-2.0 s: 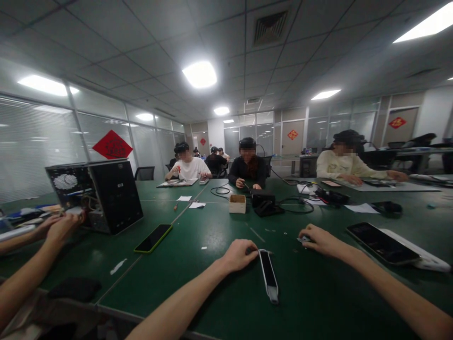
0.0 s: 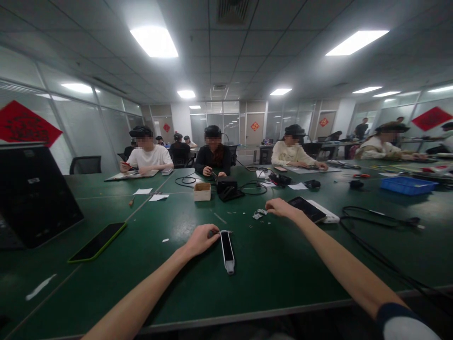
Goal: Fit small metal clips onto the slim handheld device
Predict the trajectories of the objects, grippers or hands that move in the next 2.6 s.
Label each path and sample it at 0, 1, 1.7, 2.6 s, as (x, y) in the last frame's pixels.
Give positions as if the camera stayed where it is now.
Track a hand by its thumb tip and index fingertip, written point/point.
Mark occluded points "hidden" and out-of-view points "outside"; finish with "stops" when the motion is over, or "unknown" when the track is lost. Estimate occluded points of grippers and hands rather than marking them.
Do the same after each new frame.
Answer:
small silver metal clip: (257, 216) (250, 210) (207, 235) (216, 237)
left hand: (219, 235)/(220, 233) (219, 236)/(220, 233) (211, 228)/(210, 229) (214, 230)/(217, 229)
right hand: (268, 211)/(266, 210) (251, 208)/(251, 209) (230, 227)/(230, 228) (232, 232)/(231, 233)

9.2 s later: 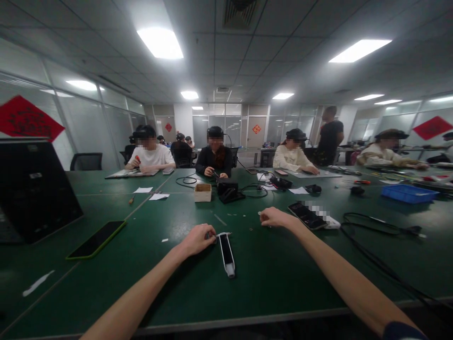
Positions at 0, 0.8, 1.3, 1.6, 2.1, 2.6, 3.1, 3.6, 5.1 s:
small silver metal clip: (260, 215) hidden hidden hidden hidden hidden hidden hidden (236, 239)
right hand: (265, 225)/(263, 224) (260, 214)/(262, 215) (250, 213)/(251, 215) (234, 229)/(234, 231) (230, 233)/(228, 236) (233, 234)/(230, 236) (234, 236)/(230, 235) (234, 234)/(230, 231) (233, 232)/(232, 235)

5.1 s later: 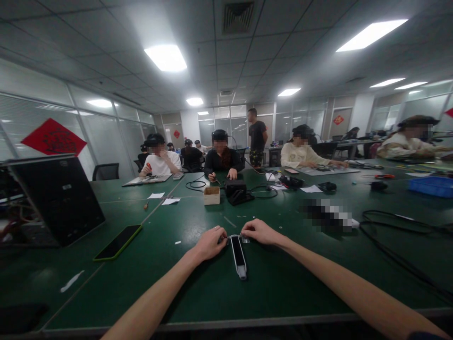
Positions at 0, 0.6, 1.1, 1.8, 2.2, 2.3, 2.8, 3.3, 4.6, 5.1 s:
right hand: (242, 233)/(241, 235) (243, 236)/(240, 235) (265, 229)/(263, 228) (263, 227)/(260, 228) (268, 222)/(265, 222) (265, 226)/(262, 226) (242, 230)/(240, 233) (234, 235)/(232, 235) (243, 236)/(243, 238) (243, 237)/(242, 238)

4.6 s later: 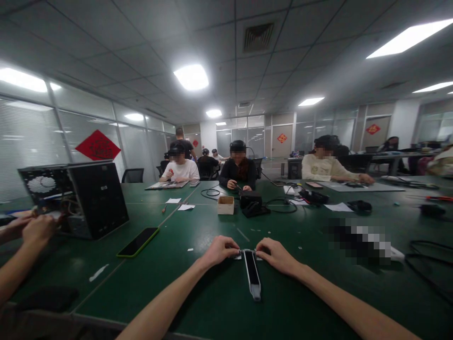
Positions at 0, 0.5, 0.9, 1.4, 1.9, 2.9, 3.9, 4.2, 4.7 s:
right hand: (257, 253)/(258, 255) (257, 254)/(257, 255) (283, 243)/(283, 237) (292, 247)/(289, 247) (262, 252)/(260, 254) (259, 256)/(257, 254) (259, 254)/(258, 250) (259, 257)/(257, 248) (325, 232)/(341, 219)

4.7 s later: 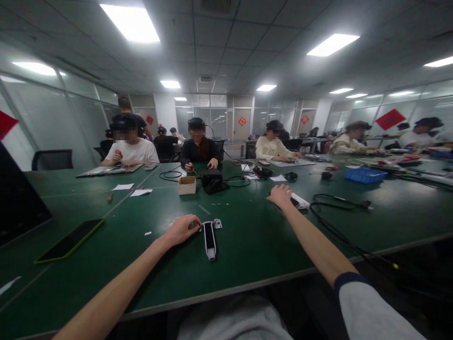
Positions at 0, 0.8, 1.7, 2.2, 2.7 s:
right hand: (267, 198)/(278, 187) (269, 201)/(279, 191) (284, 195)/(291, 195) (285, 197)/(291, 196) (267, 195)/(268, 192)

